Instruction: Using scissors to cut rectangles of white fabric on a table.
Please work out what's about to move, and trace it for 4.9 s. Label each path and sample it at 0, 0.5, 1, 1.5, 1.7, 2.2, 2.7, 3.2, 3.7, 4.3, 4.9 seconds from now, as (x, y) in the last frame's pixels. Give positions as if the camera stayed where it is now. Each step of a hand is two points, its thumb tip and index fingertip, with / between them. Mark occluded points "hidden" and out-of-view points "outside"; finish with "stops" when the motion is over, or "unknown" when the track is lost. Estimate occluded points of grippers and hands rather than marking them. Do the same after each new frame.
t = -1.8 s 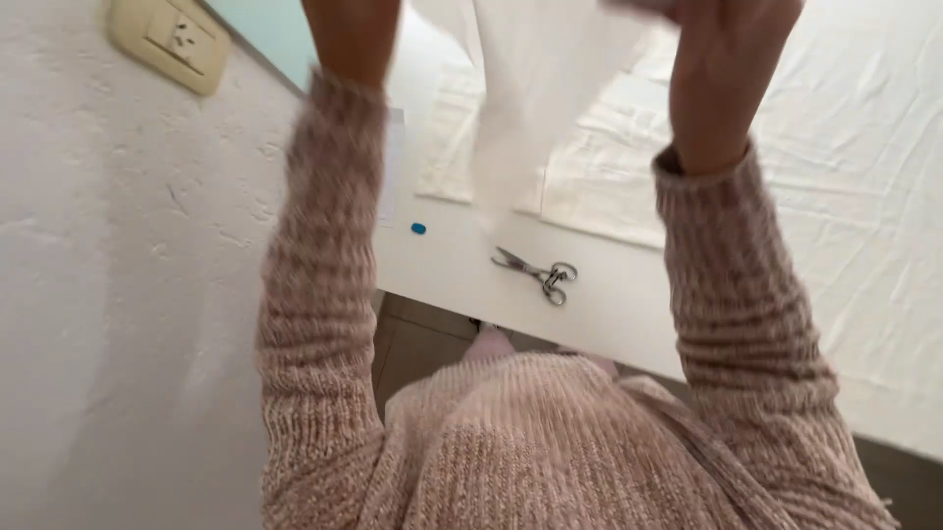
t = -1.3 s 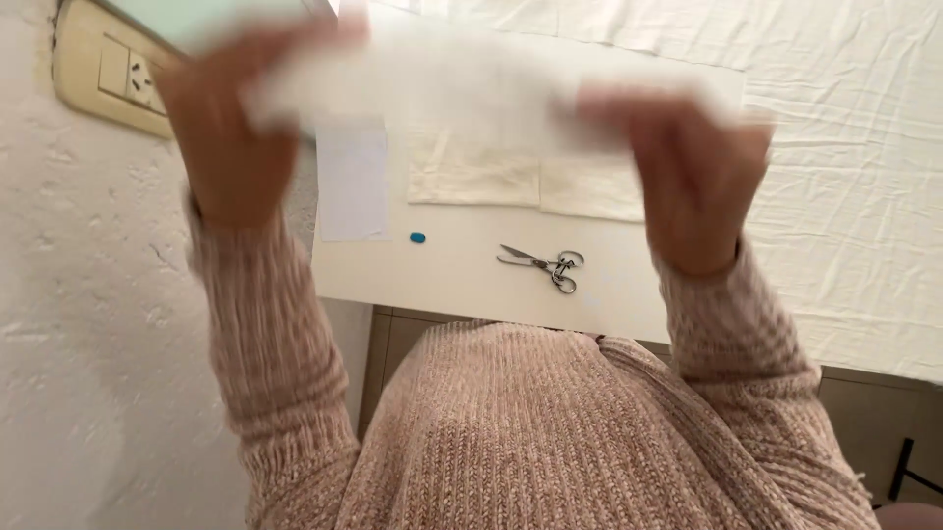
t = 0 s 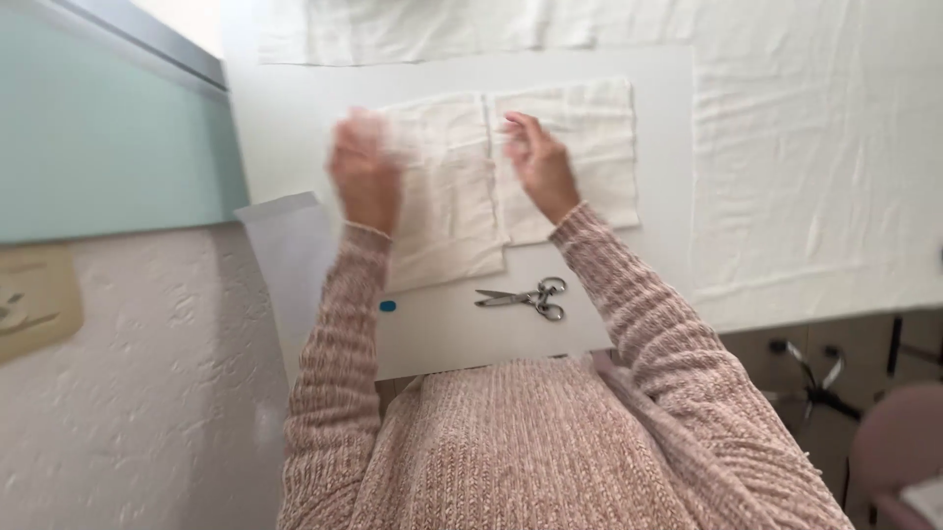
white fabric rectangle: (578, 159) (534, 131) (535, 142) (552, 139) (558, 143) (582, 249) (588, 272) (777, 210) (727, 191) (752, 263) (733, 254)
left hand: (390, 159)/(377, 117) (466, 110)/(463, 87) (467, 92)/(462, 87) (478, 93)/(481, 84) (494, 152)/(507, 137) (529, 367)/(534, 365) (528, 144)/(520, 112) (699, 44)/(705, 39) unknown
right hand: (509, 146)/(514, 110) (545, 127)/(549, 95) (485, 88)/(488, 69) (547, 98)/(553, 91) (589, 156)/(593, 140) (660, 363)/(655, 353) (647, 381)/(633, 378) (763, 360)/(768, 359) (752, 312)/(749, 301) (793, 308)/(790, 309) (765, 322)/(765, 322)

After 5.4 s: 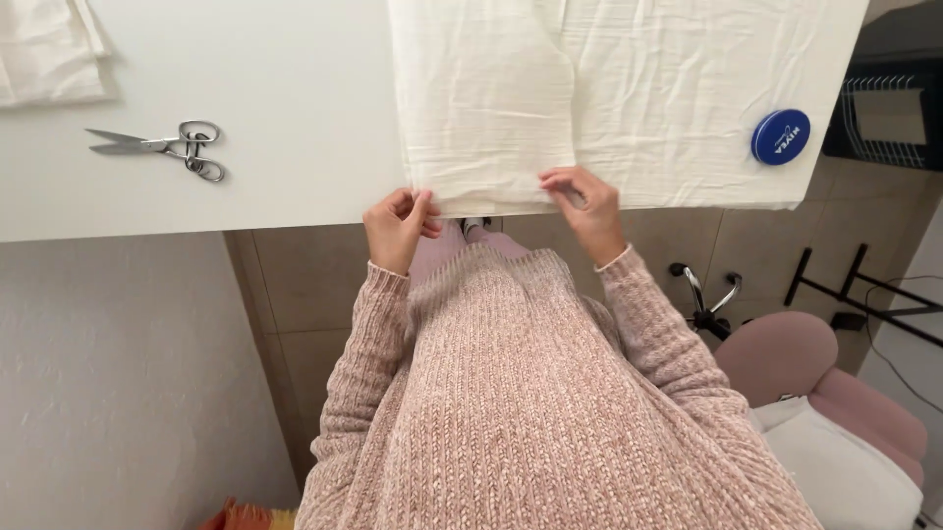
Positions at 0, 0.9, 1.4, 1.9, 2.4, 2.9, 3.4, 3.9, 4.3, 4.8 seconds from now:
white fabric rectangle: (483, 91) (486, 99) (484, 109) (481, 104) (479, 102) (459, 12) outside outside (505, 7) (499, 21)
left hand: (427, 189)/(427, 196) (422, 197)/(424, 204) (420, 191)/(419, 200) (421, 191)/(414, 199) (417, 194)/(408, 202) (497, 147)/(511, 110) (522, 181)/(547, 137) (526, 173)/(550, 126) outside outside
right hand: (549, 184)/(545, 183) (545, 196)/(542, 194) (543, 195)/(540, 190) (546, 194)/(542, 190) (549, 191)/(545, 187) (596, 1)/(603, 10) outside unknown

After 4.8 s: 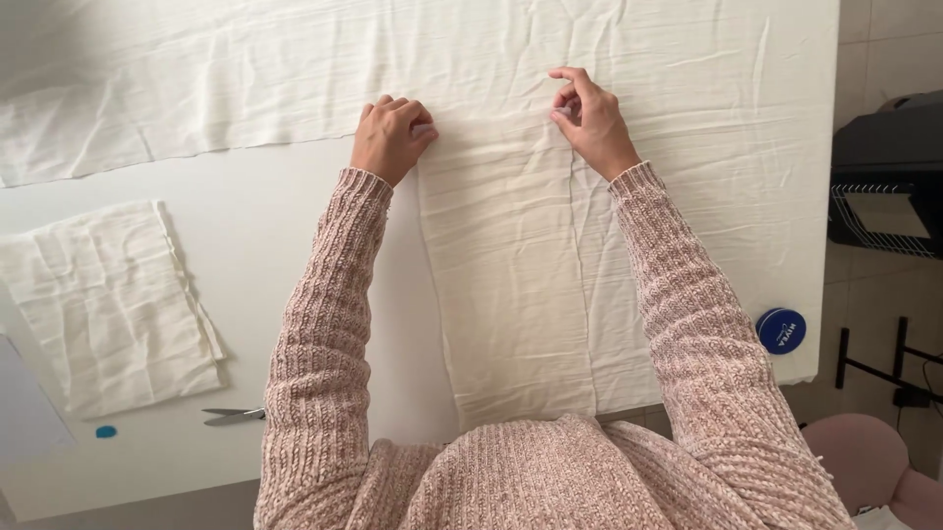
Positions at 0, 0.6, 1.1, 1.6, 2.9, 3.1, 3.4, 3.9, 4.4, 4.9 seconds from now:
metal scissors: (248, 415) (248, 415) (248, 415) (248, 415) (251, 422) (257, 401) (281, 405) outside (539, 465) (531, 449)
white fabric rectangle: (504, 265) (449, 386) stops
left hand: (432, 129)/(426, 129) (417, 127)/(417, 94) (495, 178)/(493, 137) (459, 238)/(455, 193) (243, 440)/(240, 427) (246, 415)/(242, 407) (275, 428)/(283, 416) outside/(498, 523) (506, 428)/(496, 387) (513, 424)/(502, 387)
right hand: (553, 116)/(550, 75) (583, 115)/(567, 79) (463, 196)/(485, 136) (596, 267)/(638, 211) (481, 467)/(498, 416) (413, 522)/(409, 486) outside/(399, 521) outside (525, 482)/(530, 479) (515, 465)/(521, 460)

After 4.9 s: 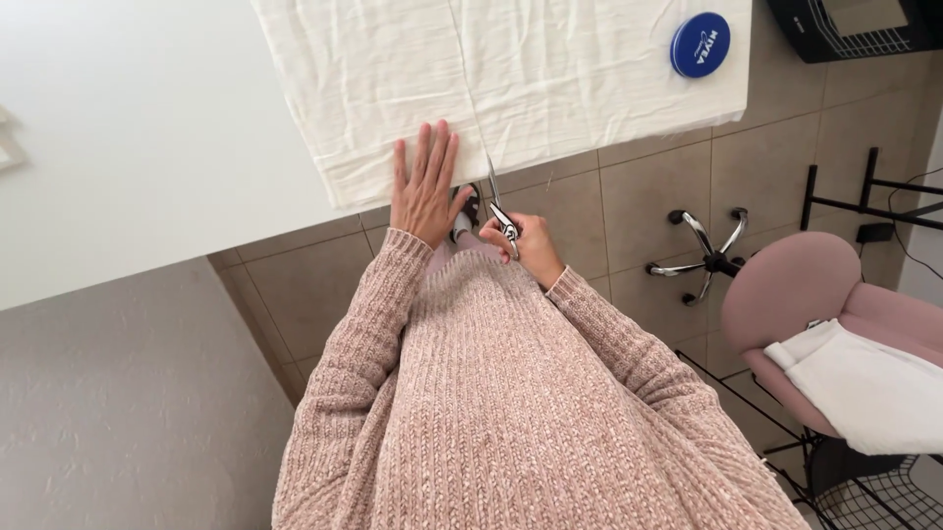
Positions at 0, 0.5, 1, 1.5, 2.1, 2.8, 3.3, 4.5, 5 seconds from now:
metal scissors: (501, 216) (507, 216) (505, 209) (500, 187) (501, 157) (495, 126) (498, 124) (498, 111) (499, 92)
left hand: (476, 183)/(456, 132) (482, 181)/(466, 132) (477, 181)/(472, 138) (468, 193)/(485, 164) (467, 189)/(488, 160) (469, 209)/(487, 164) (372, 51)/outside (470, 164)/(495, 155) (475, 166)/(487, 162)
right hand: (482, 232)/(489, 231) (488, 232)/(496, 234) (485, 226)/(491, 230) (482, 214)/(492, 223) (479, 193)/(494, 208) (479, 167)/(496, 184) (485, 177)/(497, 173) (484, 166)/(496, 179) (480, 152)/(494, 167)

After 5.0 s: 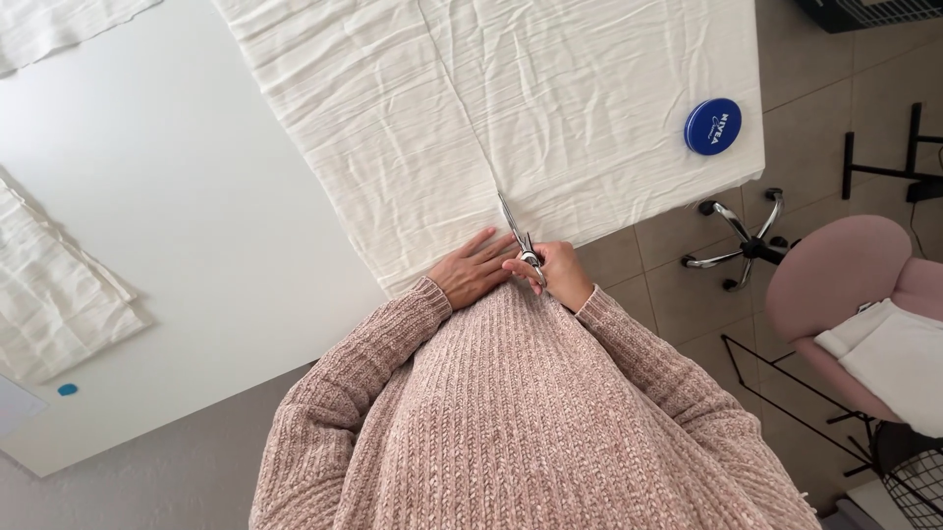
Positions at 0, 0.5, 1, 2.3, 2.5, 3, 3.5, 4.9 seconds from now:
metal scissors: (520, 241) (519, 224) (513, 208) (498, 171) (496, 167) (492, 151) (486, 134) (478, 108)
left hand: (504, 272)/(514, 263) (506, 270)/(515, 262) (509, 268)/(523, 258) (507, 265)/(530, 255) (507, 264)/(529, 254) (509, 265)/(530, 254) (508, 264)/(530, 252) (492, 208)/(512, 189)
right hand: (507, 265)/(521, 273) (504, 248)/(521, 258) (497, 234)/(513, 246) (479, 201)/(495, 211) (479, 196)/(494, 206) (473, 181)/(487, 191) (467, 163)/(482, 176) (457, 136)/(478, 153)

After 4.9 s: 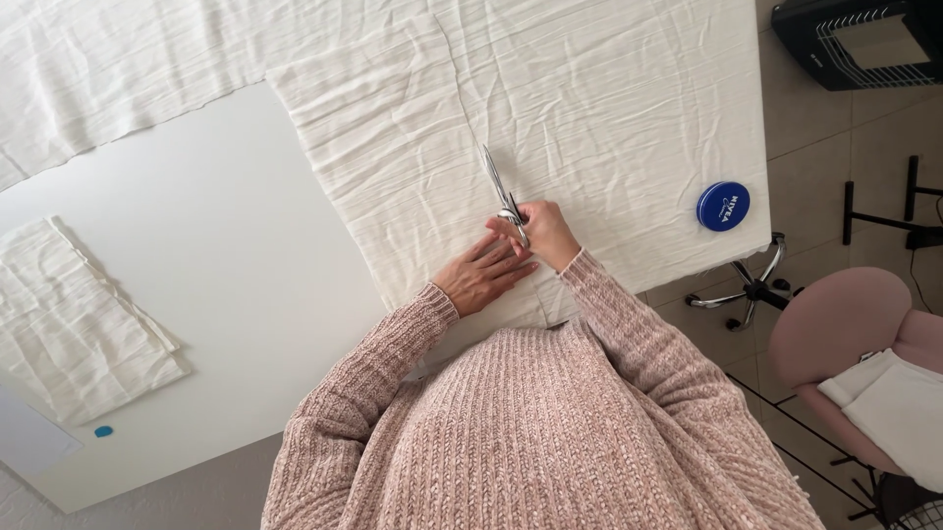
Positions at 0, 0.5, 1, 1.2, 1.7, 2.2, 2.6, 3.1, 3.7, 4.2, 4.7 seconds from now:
metal scissors: (505, 200) (498, 182) (493, 161) (491, 153) (486, 131) (482, 118) (479, 101) (480, 89) (478, 75) (475, 59) (485, 57)
left hand: (514, 282)/(533, 266) (514, 277)/(534, 261) (517, 274)/(538, 256) (518, 274)/(539, 256) (519, 273)/(539, 255) (520, 273)/(541, 255) (520, 276)/(542, 258) (522, 277)/(544, 260) (524, 280)/(546, 262) (522, 277)/(543, 259) (479, 104)/(448, 50)
right hand: (486, 225)/(504, 238) (478, 208)/(494, 219) (472, 190)/(487, 202) (470, 180)/(486, 193) (464, 160)/(480, 174) (460, 144)/(476, 159) (455, 131)/(472, 149) (455, 117)/(471, 137) (452, 102)/(470, 123) (453, 85)/(473, 111) (465, 84)/(498, 107)

